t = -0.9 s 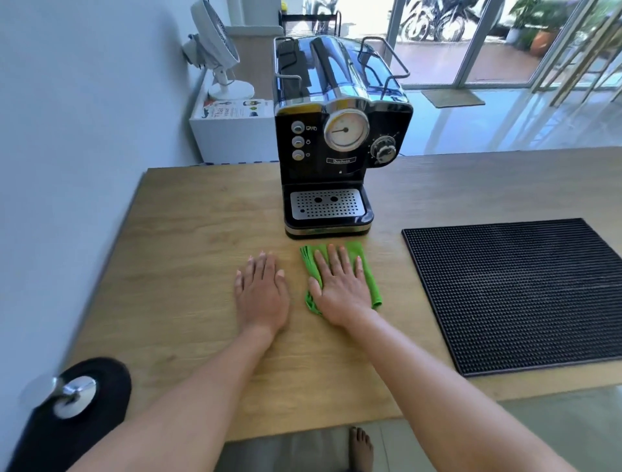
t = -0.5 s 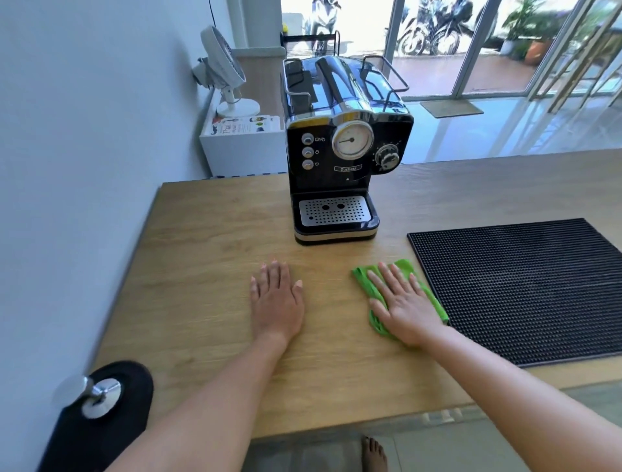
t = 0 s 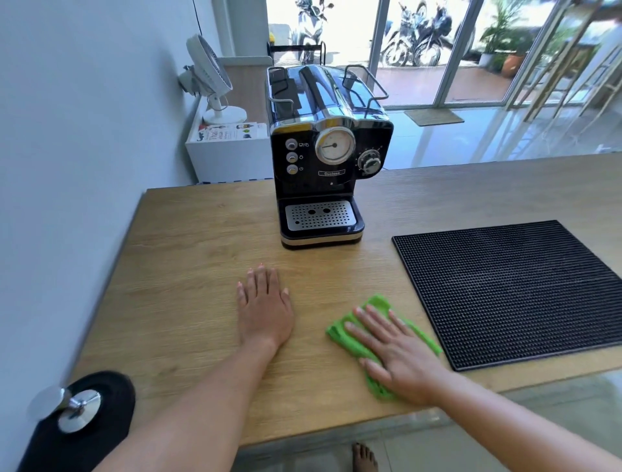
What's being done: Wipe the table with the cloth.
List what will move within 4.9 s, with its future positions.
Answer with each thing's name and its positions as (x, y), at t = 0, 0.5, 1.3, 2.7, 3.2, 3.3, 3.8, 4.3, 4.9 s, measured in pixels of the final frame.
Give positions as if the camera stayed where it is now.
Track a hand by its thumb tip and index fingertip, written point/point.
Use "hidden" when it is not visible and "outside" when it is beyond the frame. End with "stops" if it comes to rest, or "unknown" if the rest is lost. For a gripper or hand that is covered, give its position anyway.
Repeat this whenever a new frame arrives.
green cloth: (383, 345) (380, 359) (373, 300) (273, 284) (301, 306) (287, 304) (309, 302) (266, 390) (368, 312)
left hand: (283, 288)/(270, 266) (284, 288)/(271, 266) (275, 306)/(267, 281) (177, 315)/(162, 293) (176, 316)/(161, 295) (175, 316)/(160, 295) (174, 316)/(160, 296) (172, 318)/(158, 299) (329, 264)/(350, 292)
right hand: (362, 356)/(349, 319) (360, 378)/(346, 340) (344, 298)/(354, 271) (237, 295)/(249, 263) (273, 316)/(272, 284) (256, 313)/(262, 280) (282, 310)/(282, 277) (256, 419)/(228, 394) (386, 297)/(369, 288)

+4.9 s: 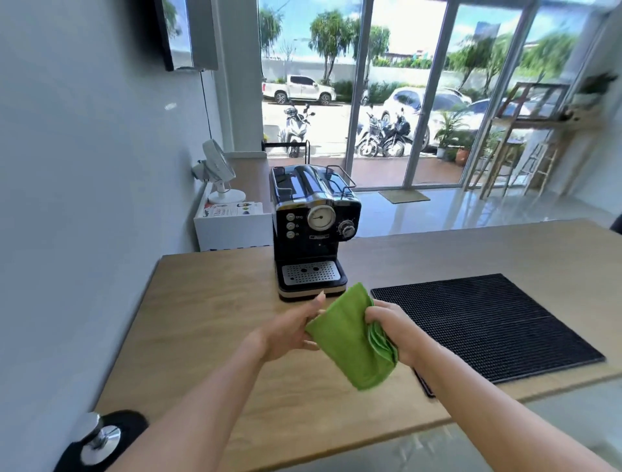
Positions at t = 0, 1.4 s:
green cloth: (354, 336) (452, 352)
left hand: (323, 296)/(340, 322) (425, 330)/(419, 325)
right hand: (367, 323)/(354, 317) (458, 324)/(460, 321)

